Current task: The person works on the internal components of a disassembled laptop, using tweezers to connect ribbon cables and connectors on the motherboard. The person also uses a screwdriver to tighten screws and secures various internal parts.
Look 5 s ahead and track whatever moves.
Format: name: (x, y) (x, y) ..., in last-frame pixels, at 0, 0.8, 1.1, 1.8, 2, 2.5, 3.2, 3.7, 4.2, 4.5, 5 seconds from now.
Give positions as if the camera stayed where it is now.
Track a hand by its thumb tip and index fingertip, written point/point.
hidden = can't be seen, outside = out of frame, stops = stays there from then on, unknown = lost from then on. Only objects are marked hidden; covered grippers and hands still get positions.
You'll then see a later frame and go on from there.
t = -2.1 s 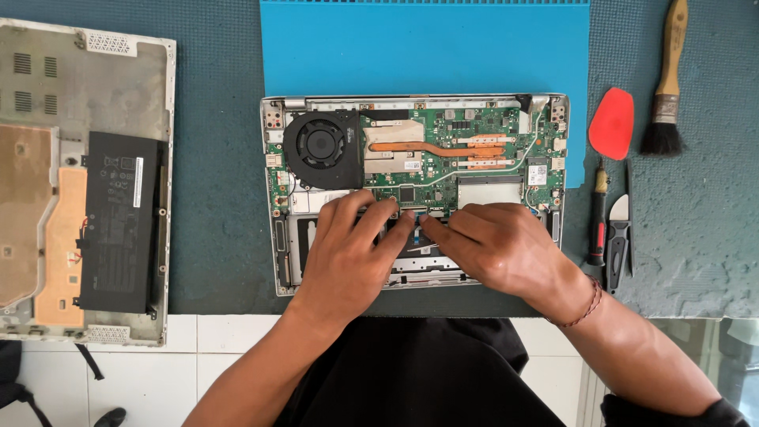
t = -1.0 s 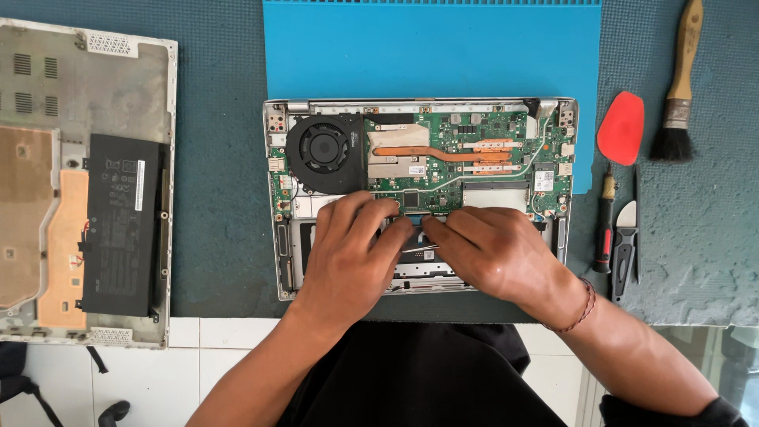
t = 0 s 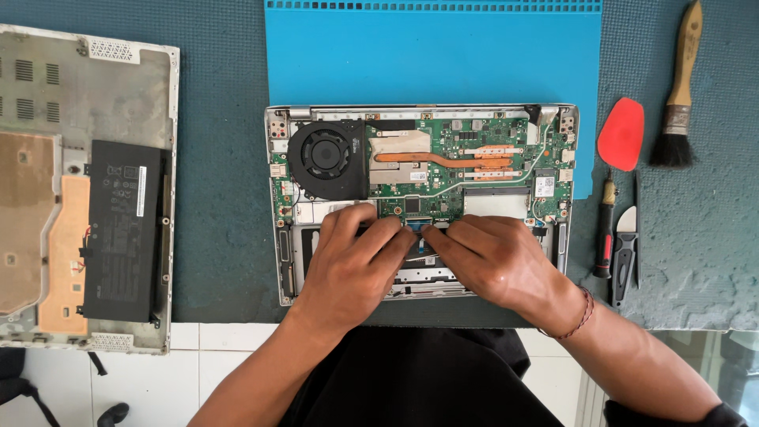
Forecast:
metal tweezers: (427, 257) (429, 256) (429, 251) (429, 255) (438, 240) (431, 250) (430, 253) (428, 257) (428, 257) (434, 255) (424, 263)

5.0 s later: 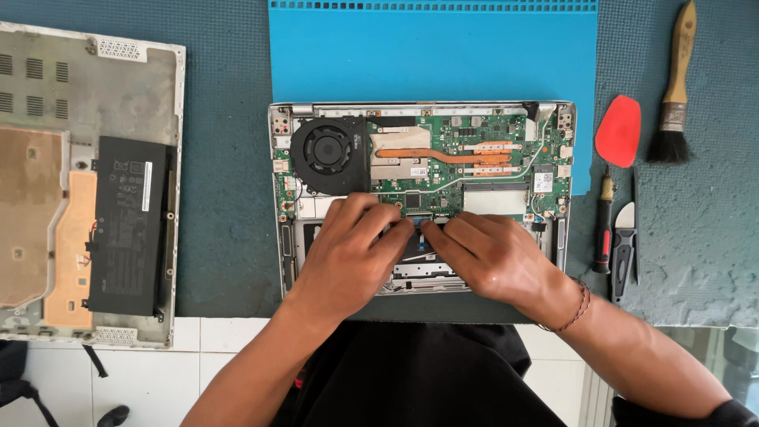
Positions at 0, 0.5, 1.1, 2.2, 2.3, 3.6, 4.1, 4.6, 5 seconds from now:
metal tweezers: (425, 256) (427, 250) (456, 222) (429, 250) (430, 251) (608, 245) (603, 229) (633, 223) (633, 223)
left hand: (404, 230)/(409, 230) (407, 232)/(410, 232) (411, 224)/(404, 221) (400, 229)/(408, 224) (400, 229)/(409, 225) (419, 238)/(420, 230) (414, 270)/(398, 236) (347, 280)/(317, 229) (341, 252)/(325, 228)
right hand: (438, 229)/(426, 228) (436, 226)/(434, 233) (434, 222)/(450, 218) (441, 226)/(428, 228) (442, 228)/(428, 230) (593, 239)/(599, 230) (577, 231)/(592, 222) (584, 228)/(599, 226) (559, 227)/(577, 209)

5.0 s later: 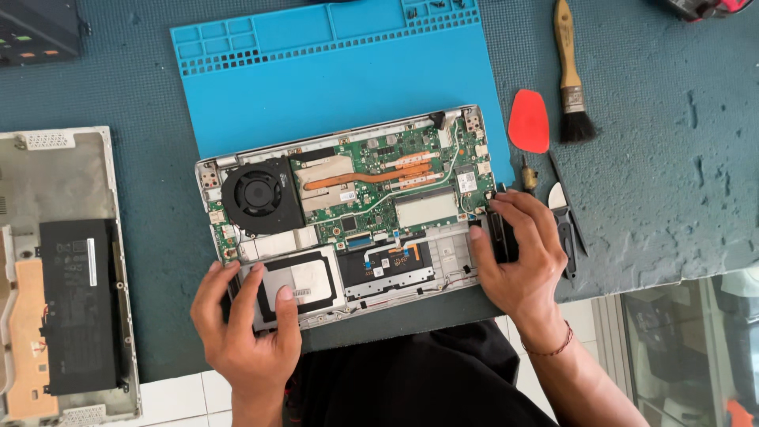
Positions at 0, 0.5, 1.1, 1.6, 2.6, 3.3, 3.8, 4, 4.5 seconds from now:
black display cable with silver connector: (440, 126) (440, 126) (432, 128) (436, 131) (438, 120) (433, 107) (439, 132) stops
left hand: (279, 289)/(260, 269) (276, 290)/(255, 269) (409, 138)/(415, 113) (435, 133)/(440, 118) (431, 118)/(437, 117) (426, 110)/(419, 116) (430, 138)/(434, 140) (438, 146)/(436, 141) (446, 152)/(437, 138)
right hand: (478, 223)/(492, 203) (500, 204)/(505, 205) (439, 111)/(445, 116) (450, 124)/(452, 117) (461, 107)/(448, 104) (446, 117)/(450, 119) (448, 123)/(462, 134) (459, 126)/(459, 135) (452, 125)/(451, 133)

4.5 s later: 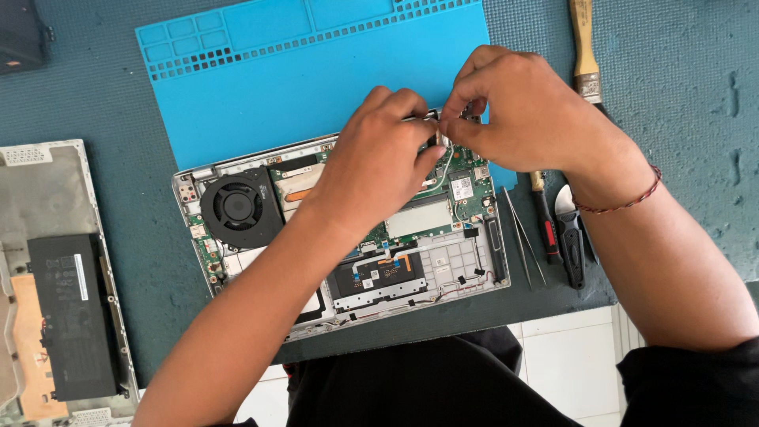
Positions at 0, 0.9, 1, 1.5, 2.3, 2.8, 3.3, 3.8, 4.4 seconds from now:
left hand: (443, 152)/(433, 135) (445, 147)/(434, 125) (441, 143)/(433, 124) (438, 151)/(439, 133) (437, 149)/(442, 132) (440, 148)/(439, 146) (429, 141)/(436, 140) (428, 133)/(428, 142) (431, 132)/(426, 147)

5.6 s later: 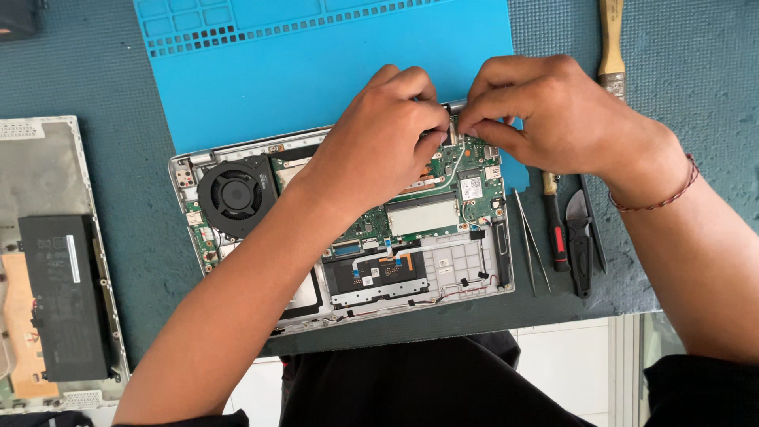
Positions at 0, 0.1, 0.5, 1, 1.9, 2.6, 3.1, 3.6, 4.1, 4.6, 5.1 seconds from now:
left hand: (443, 133)/(441, 142) (443, 130)/(442, 142) (442, 129)/(434, 145) (443, 129)/(434, 140) (447, 127)/(436, 136) (452, 134)/(450, 139) (453, 135)/(446, 140) (455, 138)/(455, 142) (448, 146)/(442, 145) (450, 172)/(442, 139) (456, 175)/(449, 138)
right hand: (468, 129)/(461, 130) (468, 129)/(461, 130) (468, 126)/(460, 129) (468, 127)/(461, 130) (467, 124)/(461, 127) (470, 121)/(462, 127) (475, 120)/(459, 128) (473, 119)/(463, 128) (477, 121)/(466, 128) (499, 136)/(470, 134) (498, 131)/(471, 129)

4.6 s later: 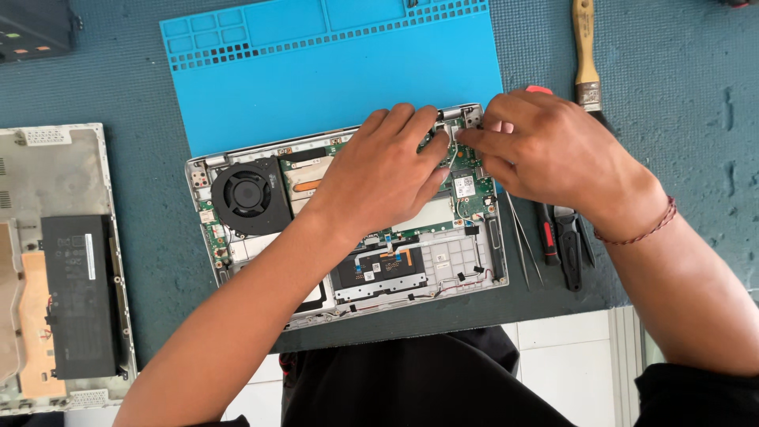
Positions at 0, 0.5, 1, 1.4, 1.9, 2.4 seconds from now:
left hand: (444, 170)/(436, 140) (450, 173)/(442, 139) (462, 182)/(448, 138) (487, 193)/(436, 144) (468, 197)/(446, 139) (380, 264)/(363, 194)
right hand: (487, 135)/(461, 134) (486, 130)/(462, 129) (527, 136)/(505, 131) (504, 155)/(489, 130) (476, 154)/(444, 133) (460, 166)/(449, 134)

